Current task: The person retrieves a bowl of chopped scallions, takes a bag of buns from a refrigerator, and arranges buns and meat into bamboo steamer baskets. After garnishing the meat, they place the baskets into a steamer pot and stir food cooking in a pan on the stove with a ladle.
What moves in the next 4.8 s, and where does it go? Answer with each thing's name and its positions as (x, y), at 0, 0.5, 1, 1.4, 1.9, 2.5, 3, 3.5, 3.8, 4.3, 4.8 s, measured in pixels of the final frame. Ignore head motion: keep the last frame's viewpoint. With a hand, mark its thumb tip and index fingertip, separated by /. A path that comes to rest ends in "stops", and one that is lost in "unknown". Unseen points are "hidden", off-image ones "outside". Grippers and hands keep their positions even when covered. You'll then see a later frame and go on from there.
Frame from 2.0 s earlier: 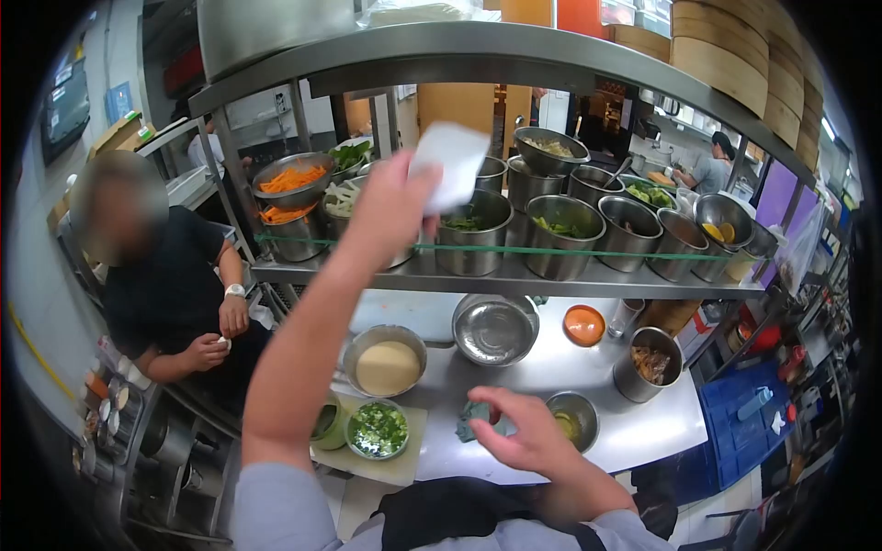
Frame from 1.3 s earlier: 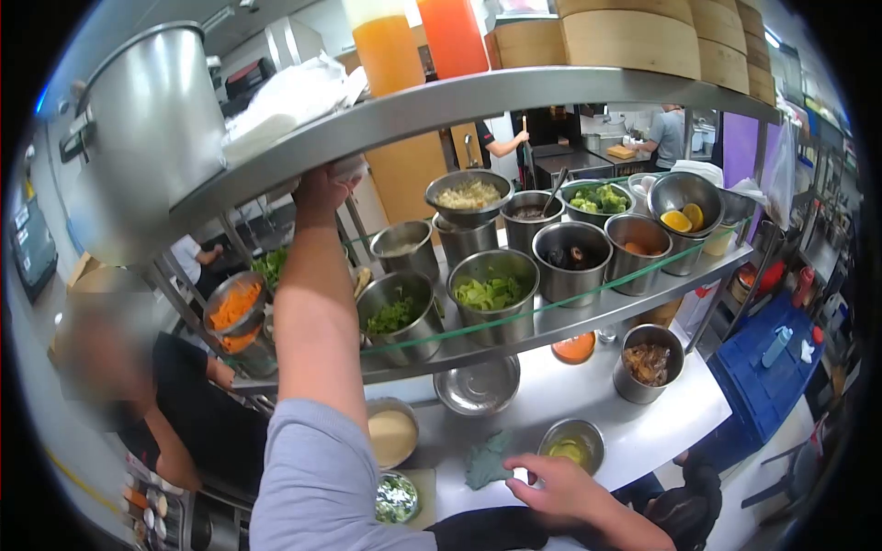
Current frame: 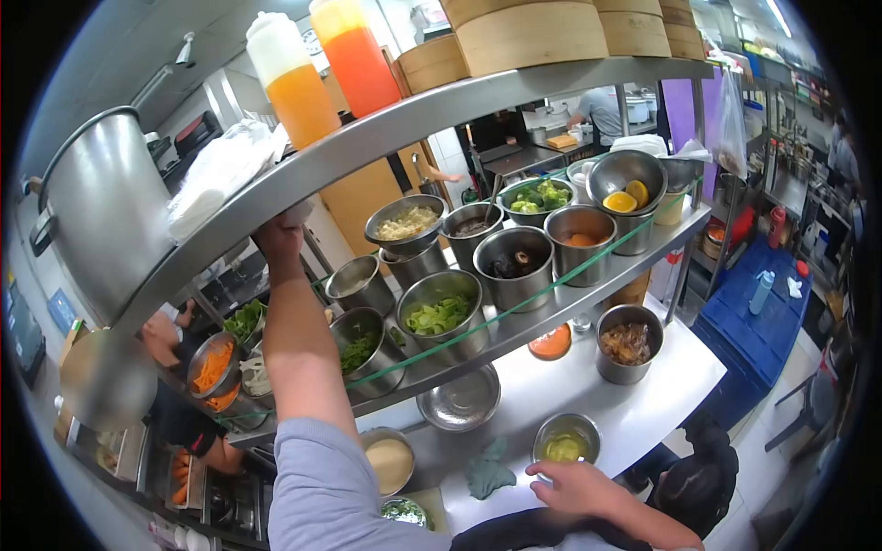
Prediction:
white paper slip: (295, 215) (279, 224) hidden hidden hidden hidden hidden hidden hidden hidden hidden
clear bowl of chopped scallions: (404, 517) (404, 517) (404, 517) (404, 517) (406, 520) (411, 545) outside outside (249, 541) (234, 475) (252, 399)
left hand: (274, 202)/(267, 195) (245, 202)/(254, 185) (267, 423)/(266, 416) outside (378, 547)/(384, 550) outside outside outside (229, 545)/(232, 548) (216, 470)/(216, 473) (238, 391)/(237, 393)
right hand: (533, 489)/(528, 472) (538, 493)/(535, 479) (467, 514)/(470, 513) (413, 506)/(423, 504) (414, 504)/(425, 502) (418, 527)/(425, 528) outside outside (254, 537)/(259, 539) (235, 473)/(237, 477) (255, 401)/(255, 405)

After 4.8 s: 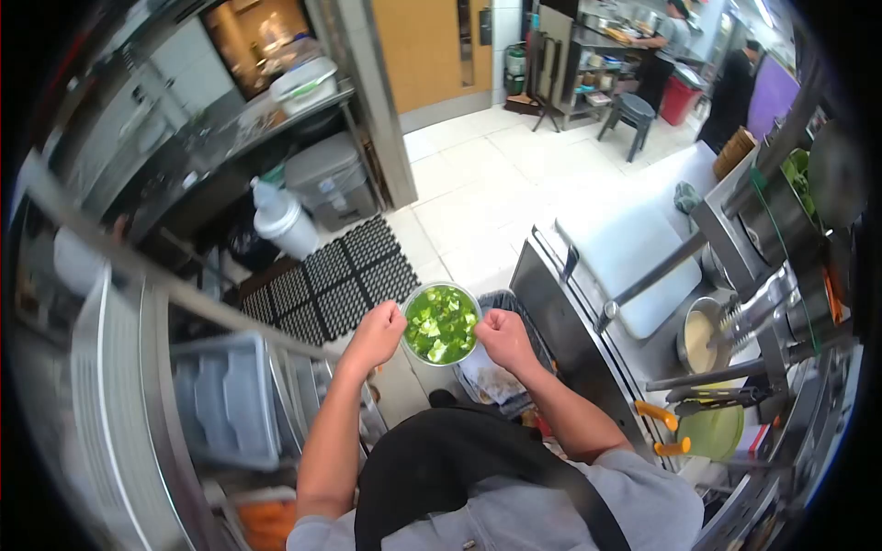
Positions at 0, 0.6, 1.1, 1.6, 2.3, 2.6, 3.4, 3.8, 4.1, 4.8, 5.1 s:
clear bowl of chopped scallions: (441, 324) (468, 151) (538, 104) (584, 66) (612, 47) (608, 43) (607, 36) (609, 39) (609, 39) hidden hidden
left hand: (400, 317)/(394, 324) (445, 130)/(440, 135) (524, 88)/(519, 90) (573, 52)/(570, 54) (603, 37)/(602, 39) (600, 35)/(599, 36) (599, 29)/(596, 32) (643, 75)/(643, 76) (669, 91)/(667, 93) (714, 93)/(712, 94) (712, 80)/(712, 82)
right hand: (477, 325)/(486, 336) (489, 153)/(491, 163) (555, 99)/(556, 107) (593, 65)/(594, 71) (621, 45)/(624, 49) (617, 40)/(620, 43) (622, 38)/(623, 42) (690, 110)/(692, 112) (696, 97)/(696, 101) (725, 111)/(726, 116) (725, 97)/(725, 100)

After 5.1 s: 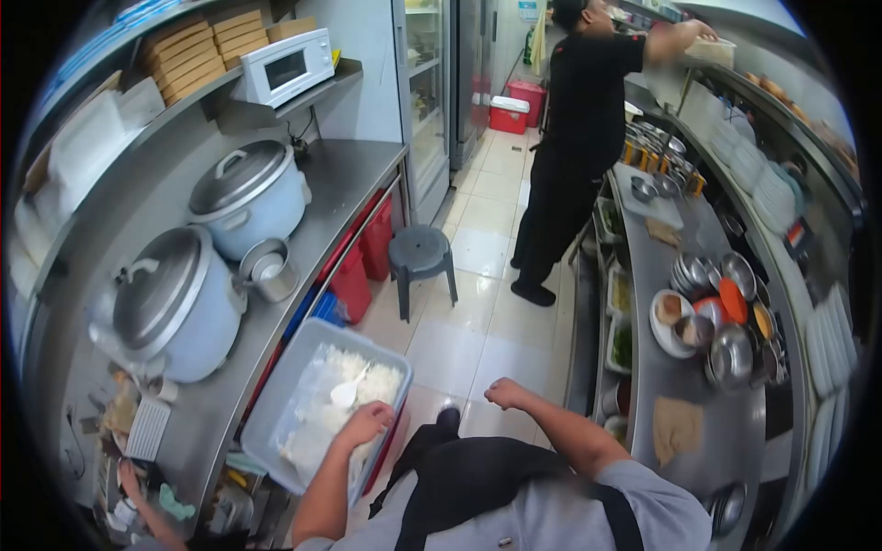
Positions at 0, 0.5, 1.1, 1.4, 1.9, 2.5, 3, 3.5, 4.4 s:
glass refrigerator door: (426, 96) (426, 96) (425, 69) (431, 51) (485, 49) (433, 53) hidden hidden hidden
clear plastic bun bag: hidden hidden hidden hidden (411, 53) (438, 131) (460, 238) (484, 510) hidden
left hand: (390, 411)/(393, 415) (421, 151)/(421, 156) (408, 79)/(398, 81) (420, 82)/(415, 78) (416, 53)/(408, 53) (429, 127)/(434, 129) (453, 243)/(446, 236) (500, 506)/(478, 525) unknown
right hand: (487, 394)/(493, 404) (509, 279)/(515, 289) (447, 106)/(447, 110) (439, 67)/(439, 61) (488, 59)/(495, 56) (453, 86)/(448, 78) (463, 235)/(439, 253) (477, 505)/(460, 528) unknown

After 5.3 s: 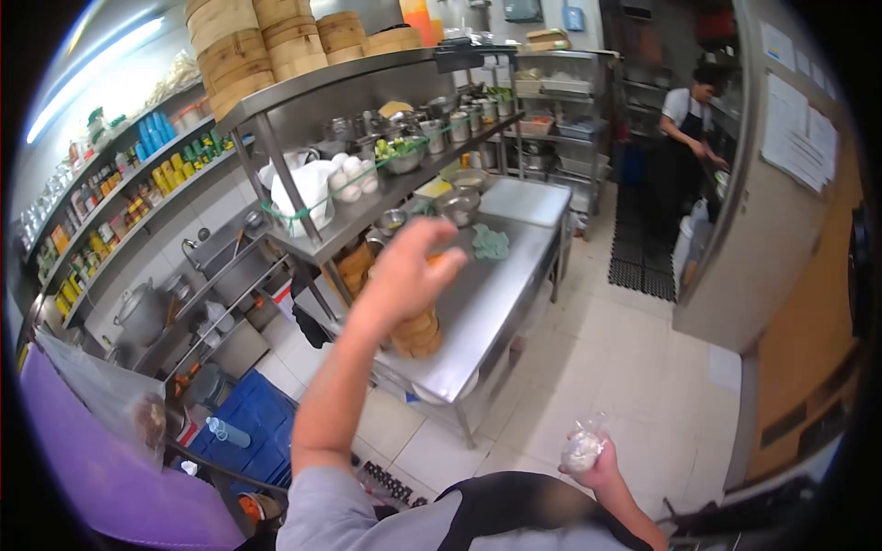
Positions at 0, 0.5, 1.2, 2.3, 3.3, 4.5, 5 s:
clear plastic bun bag: (583, 446) (560, 259) (534, 216) (539, 206) (472, 256) (477, 235) (470, 204)
small bamboo steamer basket: hidden hidden (342, 34) (527, 226) (481, 280) stops
wider bamboo steamer basket: (340, 26) (340, 26) (354, 20) (509, 221) (522, 241) stops
white bun: hidden hidden hidden hidden hidden (490, 247) (487, 265)
left hand: (457, 262)/(450, 233) (384, 37)/(378, 24) (368, 29)/(350, 15) (537, 209)/(525, 205) (494, 264)/(486, 264) (462, 248)/(451, 245) (483, 251)/(464, 249)
right hand: (596, 426)/(574, 429) (566, 247)/(550, 252) (536, 206)/(523, 211) (535, 201)/(531, 205) (466, 250)/(463, 254) (472, 225)/(475, 227) (471, 193)/(473, 192)

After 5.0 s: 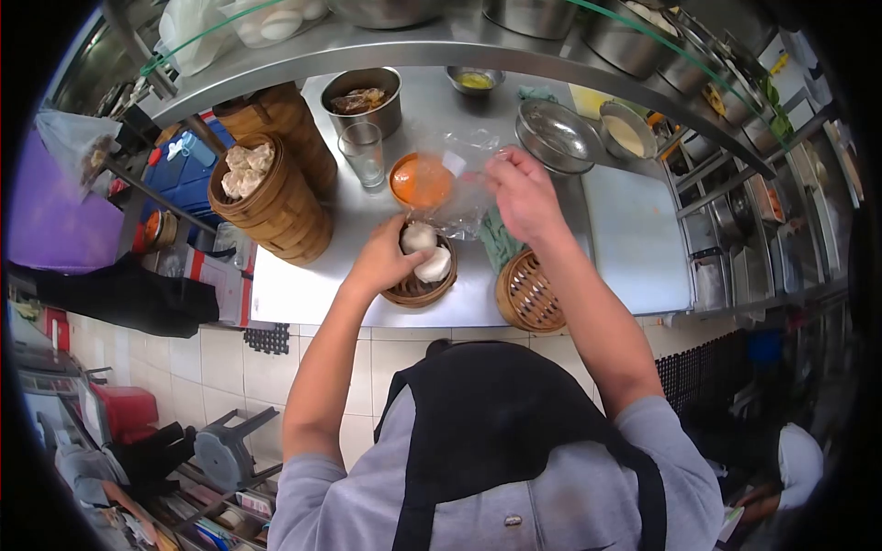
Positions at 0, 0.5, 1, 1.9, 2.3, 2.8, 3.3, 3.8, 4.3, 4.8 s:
clear plastic bun bag: (455, 182) (518, 230) (566, 250) (771, 292) (733, 280) (707, 290) hidden hidden hidden hidden
white bun: (419, 238) (399, 240) stops
left hand: (423, 253)/(413, 217) (426, 277)/(442, 248) (517, 268)/(517, 230) (767, 306)/(784, 284) (722, 270)/(724, 271) (730, 293)/(723, 289) (507, 134)/(499, 132) (398, 104)/(390, 104) (375, 104)/(367, 106) (615, 208)/(605, 208)
right hand: (486, 164)/(492, 167) (566, 207)/(567, 209) (617, 242)/(616, 243) (768, 304)/(769, 298) (754, 289)/(759, 278) (719, 286)/(717, 288) (723, 286)/(722, 290) (665, 333)/(667, 332) (636, 289)/(629, 289) (639, 265)/(632, 264)

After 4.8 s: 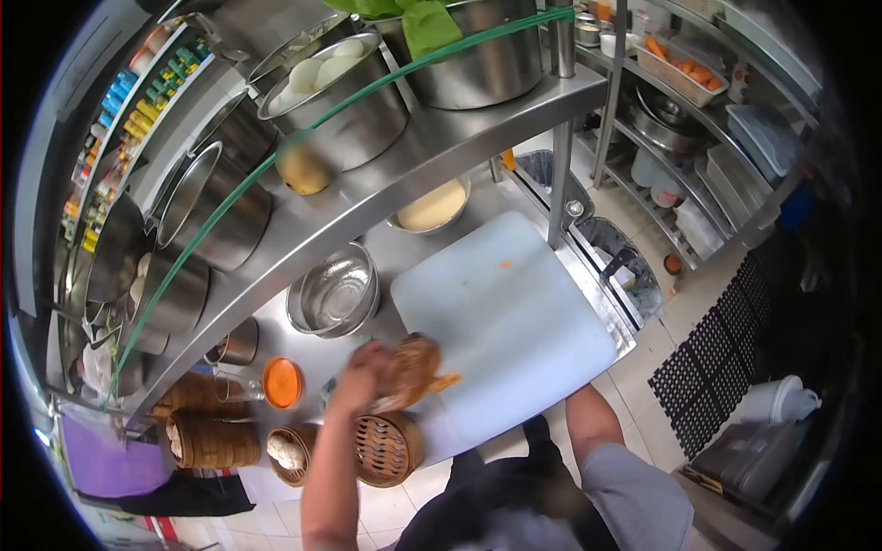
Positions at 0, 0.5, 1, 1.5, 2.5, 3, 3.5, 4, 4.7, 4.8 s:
piece of roasted meat: (409, 371) (462, 357) (462, 357) (462, 357) (462, 357) (462, 357) (442, 346) (498, 343) (480, 355) (480, 356)
black-handled kitchen knife: (616, 264) (616, 264) (616, 264) (616, 264) (616, 264) (616, 264) (648, 298) (581, 370) (517, 402) (512, 398)
left hand: (379, 361)/(381, 359) (400, 488)/(375, 471) (397, 478)/(370, 463) (291, 456)/(269, 452) (380, 470)/(371, 457) (395, 462)/(390, 456) (474, 355)/(469, 350) (489, 365)/(479, 356) (474, 387)/(469, 382) (473, 388)/(469, 382)
right hand: (550, 319)/(546, 318) (550, 318)/(546, 317) (552, 322)/(550, 319) (562, 336)/(561, 331) (453, 441)/(453, 431) (618, 262)/(620, 254) (677, 313)/(672, 301) (610, 400)/(611, 387) (562, 423)/(558, 413) (556, 421)/(551, 412)

